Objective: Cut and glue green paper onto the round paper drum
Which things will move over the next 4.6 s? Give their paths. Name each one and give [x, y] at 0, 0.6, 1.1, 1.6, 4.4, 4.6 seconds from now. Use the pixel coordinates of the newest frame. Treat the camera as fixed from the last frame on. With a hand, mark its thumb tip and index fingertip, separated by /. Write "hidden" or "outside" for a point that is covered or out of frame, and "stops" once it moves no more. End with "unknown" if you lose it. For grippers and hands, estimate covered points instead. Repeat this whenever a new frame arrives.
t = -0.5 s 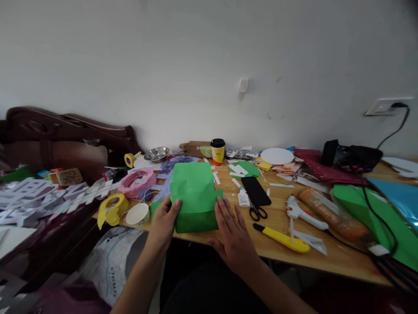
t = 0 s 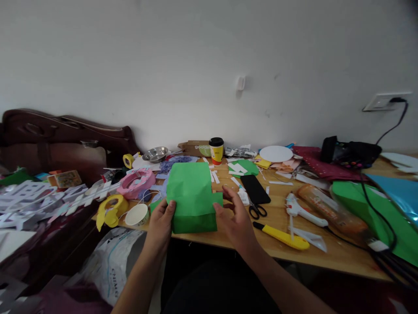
green paper drum with red rim: [192, 197] [184, 197] [183, 202] [186, 200] stops
black-handled scissors: [254, 207] [254, 207] [255, 210] [276, 225] [219, 227] [218, 227]
left hand: [175, 200]/[179, 196] [163, 201]/[170, 197] [160, 211]/[166, 203] [162, 207]/[169, 201] [164, 216]/[168, 208] [164, 217]/[167, 209]
right hand: [215, 204]/[221, 187] [228, 212]/[227, 212] [258, 211]/[263, 212] [284, 232]/[286, 234] [218, 237]/[221, 239] [219, 234]/[222, 237]

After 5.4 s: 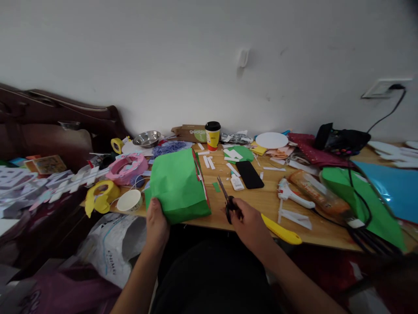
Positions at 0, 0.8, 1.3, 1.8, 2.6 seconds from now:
green paper drum with red rim: [178, 186] [173, 192] [183, 161] [188, 163] [199, 182]
left hand: [152, 196]/[160, 189] [159, 220]/[150, 205] [178, 187]/[177, 177] [194, 178]/[192, 168] [199, 206]/[201, 189]
right hand: [230, 209]/[229, 206] [214, 219]/[211, 196] [245, 250]/[233, 242] unknown

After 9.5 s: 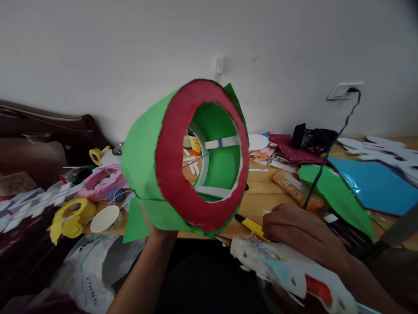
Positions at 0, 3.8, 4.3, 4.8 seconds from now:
white hot glue gun: [291, 272] hidden hidden [272, 201]

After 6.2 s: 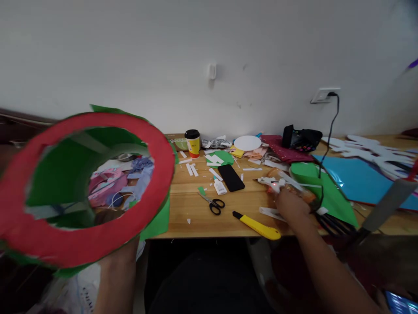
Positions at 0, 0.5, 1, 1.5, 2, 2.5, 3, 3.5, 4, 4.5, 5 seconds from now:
green paper drum with red rim: hidden [162, 178] [176, 187] [176, 197] [158, 198] [149, 221] [141, 225] [142, 228] [141, 230] [139, 235] [138, 236]
black-handled scissors: [212, 203] [212, 203] [212, 203] [212, 203] [212, 204] [212, 204] [211, 201] [180, 208] stops
right hand: [275, 190]/[281, 195] [248, 216]/[245, 205] [202, 233]/[193, 193] [196, 202]/[192, 184] [193, 189]/[188, 183] [218, 208]/[218, 207] [218, 207]/[216, 202] [193, 212]/[184, 206] [187, 207]/[183, 203] [190, 206]/[184, 207] [191, 204]/[188, 209]

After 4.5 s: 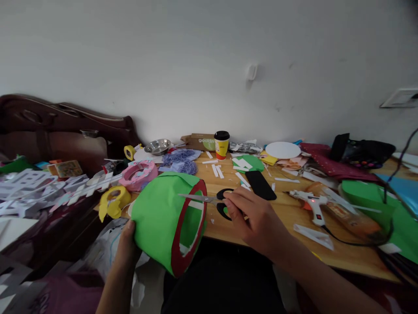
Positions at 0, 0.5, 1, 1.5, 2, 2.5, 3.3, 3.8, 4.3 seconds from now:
black-handled scissors: [216, 201] [215, 201] [213, 204] [217, 200] [217, 197] [220, 189] [214, 199] [219, 224] [216, 229]
left hand: [138, 217]/[143, 213] [137, 219]/[143, 216] [136, 221]/[142, 220] [135, 222]/[143, 219] [135, 222]/[143, 219] [135, 223]/[144, 219] [135, 232]/[145, 227] [133, 223]/[146, 221] [137, 220]/[146, 218]
right hand: [226, 204]/[218, 203] [226, 202]/[221, 207] [223, 206]/[220, 211] [226, 201]/[224, 208] [228, 197]/[225, 203] [229, 190]/[225, 198] [226, 200]/[218, 203] [235, 229]/[227, 226] [234, 236]/[225, 231]

